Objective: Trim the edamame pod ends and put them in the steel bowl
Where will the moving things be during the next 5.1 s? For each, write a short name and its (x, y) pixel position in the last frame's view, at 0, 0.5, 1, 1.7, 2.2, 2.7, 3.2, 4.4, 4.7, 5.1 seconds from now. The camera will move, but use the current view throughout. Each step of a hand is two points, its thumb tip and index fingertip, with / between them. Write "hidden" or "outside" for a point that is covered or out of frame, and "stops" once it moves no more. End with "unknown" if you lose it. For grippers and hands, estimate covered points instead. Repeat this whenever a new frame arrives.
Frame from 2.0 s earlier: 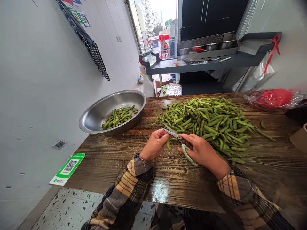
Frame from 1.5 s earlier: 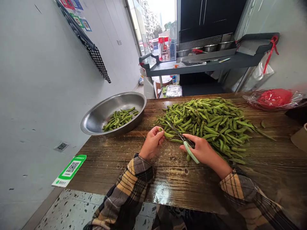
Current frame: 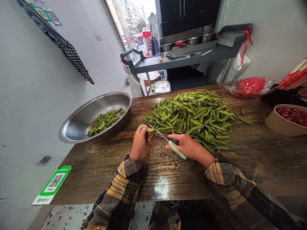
scissors with mint green handles: (169, 141) (179, 124) (175, 130) (170, 140) (171, 141) (173, 135) (172, 135) (177, 127) stops
green edamame pod: hidden (162, 133) (152, 130) (153, 133) (152, 134) (153, 127) (156, 127) hidden hidden hidden
green edamame pod: hidden hidden hidden hidden hidden hidden hidden hidden (170, 141) (164, 135)
left hand: (149, 127)/(147, 130) (169, 137)/(169, 135) (157, 129)/(155, 130) (159, 132)/(159, 136) (159, 133)/(158, 136) (150, 126)/(148, 129) (155, 129)/(153, 131) (175, 141)/(171, 139) (171, 142)/(171, 143) (165, 138)/(163, 138)
right hand: (166, 148)/(165, 143) (175, 128)/(172, 124) (170, 137)/(169, 128) (167, 147)/(165, 135) (168, 147)/(166, 137) (169, 142)/(169, 133) (168, 144)/(168, 133) (173, 132)/(172, 126) stops

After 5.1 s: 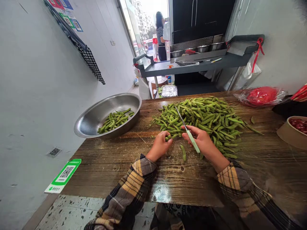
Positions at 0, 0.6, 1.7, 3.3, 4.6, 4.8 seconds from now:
scissors with mint green handles: (187, 130) (180, 140) (180, 140) (185, 131) (180, 141) (180, 141)
green edamame pod: (171, 137) (163, 131) (161, 128) hidden hidden hidden
green edamame pod: (184, 153) (184, 153) (184, 153) (183, 150) (164, 133) (162, 133)
left hand: (172, 140)/(170, 140) (167, 131)/(166, 132) (160, 127)/(157, 128) (191, 156)/(186, 151) (170, 133)/(169, 135) (170, 133)/(167, 135)
right hand: (183, 134)/(181, 127) (177, 147)/(176, 135) (176, 147)/(176, 135) (181, 136)/(180, 128) (176, 146)/(175, 137) (176, 147)/(174, 137)

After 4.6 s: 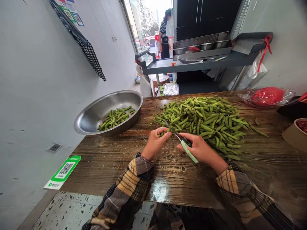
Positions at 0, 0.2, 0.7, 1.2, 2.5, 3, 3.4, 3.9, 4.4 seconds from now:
scissors with mint green handles: (181, 141) (181, 141) (181, 137) (181, 139) (179, 139) (190, 127) (189, 128) (181, 137) (180, 139)
green edamame pod: (165, 132) (164, 132) (161, 128) (166, 128) (159, 127) hidden hidden hidden hidden
green edamame pod: hidden hidden hidden hidden hidden hidden (178, 131) (166, 126) (165, 130)
left hand: (172, 132)/(170, 134) (171, 132)/(168, 134) (166, 129)/(163, 131) (165, 129)/(163, 130) (163, 126)/(160, 129) (174, 127)/(172, 128) (176, 132)/(175, 133) (169, 129)/(168, 130) (171, 131)/(170, 134)
right hand: (177, 146)/(176, 136) (177, 146)/(176, 137) (177, 145)/(176, 137) (177, 146)/(177, 135) (175, 144)/(175, 137) (186, 131)/(183, 126) (185, 132)/(182, 126) (177, 144)/(177, 133) (176, 146)/(176, 135)

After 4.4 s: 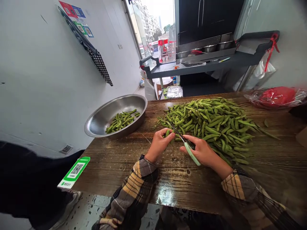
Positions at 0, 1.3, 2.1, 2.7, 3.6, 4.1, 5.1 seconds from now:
scissors with mint green handles: (185, 142) (184, 140) (181, 142) (190, 134) (188, 141) (185, 141) (185, 139)
left hand: (175, 134)/(175, 136) (169, 130)/(167, 129) (166, 126)/(164, 128) (173, 136)/(174, 134) (169, 133)/(169, 134) (170, 131)/(169, 130) (166, 129)/(165, 128)
right hand: (181, 148)/(180, 137) (180, 145)/(180, 137) (178, 147)/(178, 144) (185, 137)/(183, 133) (185, 145)/(179, 143) (181, 146)/(180, 141) (181, 144)/(180, 140)

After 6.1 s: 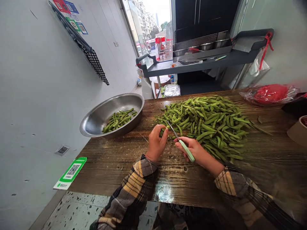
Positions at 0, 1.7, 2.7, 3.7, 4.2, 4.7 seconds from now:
scissors with mint green handles: (178, 139) (195, 125) (193, 127) (196, 123) (201, 123) (196, 125)
right hand: (175, 143)/(174, 144) (191, 126)/(187, 126) (189, 126)/(186, 126) (192, 124)/(188, 124) (197, 126)/(192, 122) (192, 128)/(189, 124)

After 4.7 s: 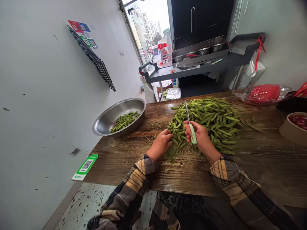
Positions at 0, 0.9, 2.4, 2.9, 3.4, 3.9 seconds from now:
scissors with mint green handles: (189, 123) (179, 136) (178, 137) (178, 138) (179, 137) (175, 139)
green edamame pod: hidden (164, 128) (163, 129) (161, 127) (164, 128) (158, 129)
left hand: (173, 142)/(176, 139) (165, 129)/(167, 129) (164, 130)/(164, 131) (159, 127)/(158, 127) (161, 127)/(161, 129) (155, 124)/(156, 127)
right hand: (185, 126)/(184, 123) (176, 143)/(175, 133) (175, 143)/(175, 135) (175, 144)/(176, 133) (174, 142)/(176, 133) (173, 144)/(172, 138)

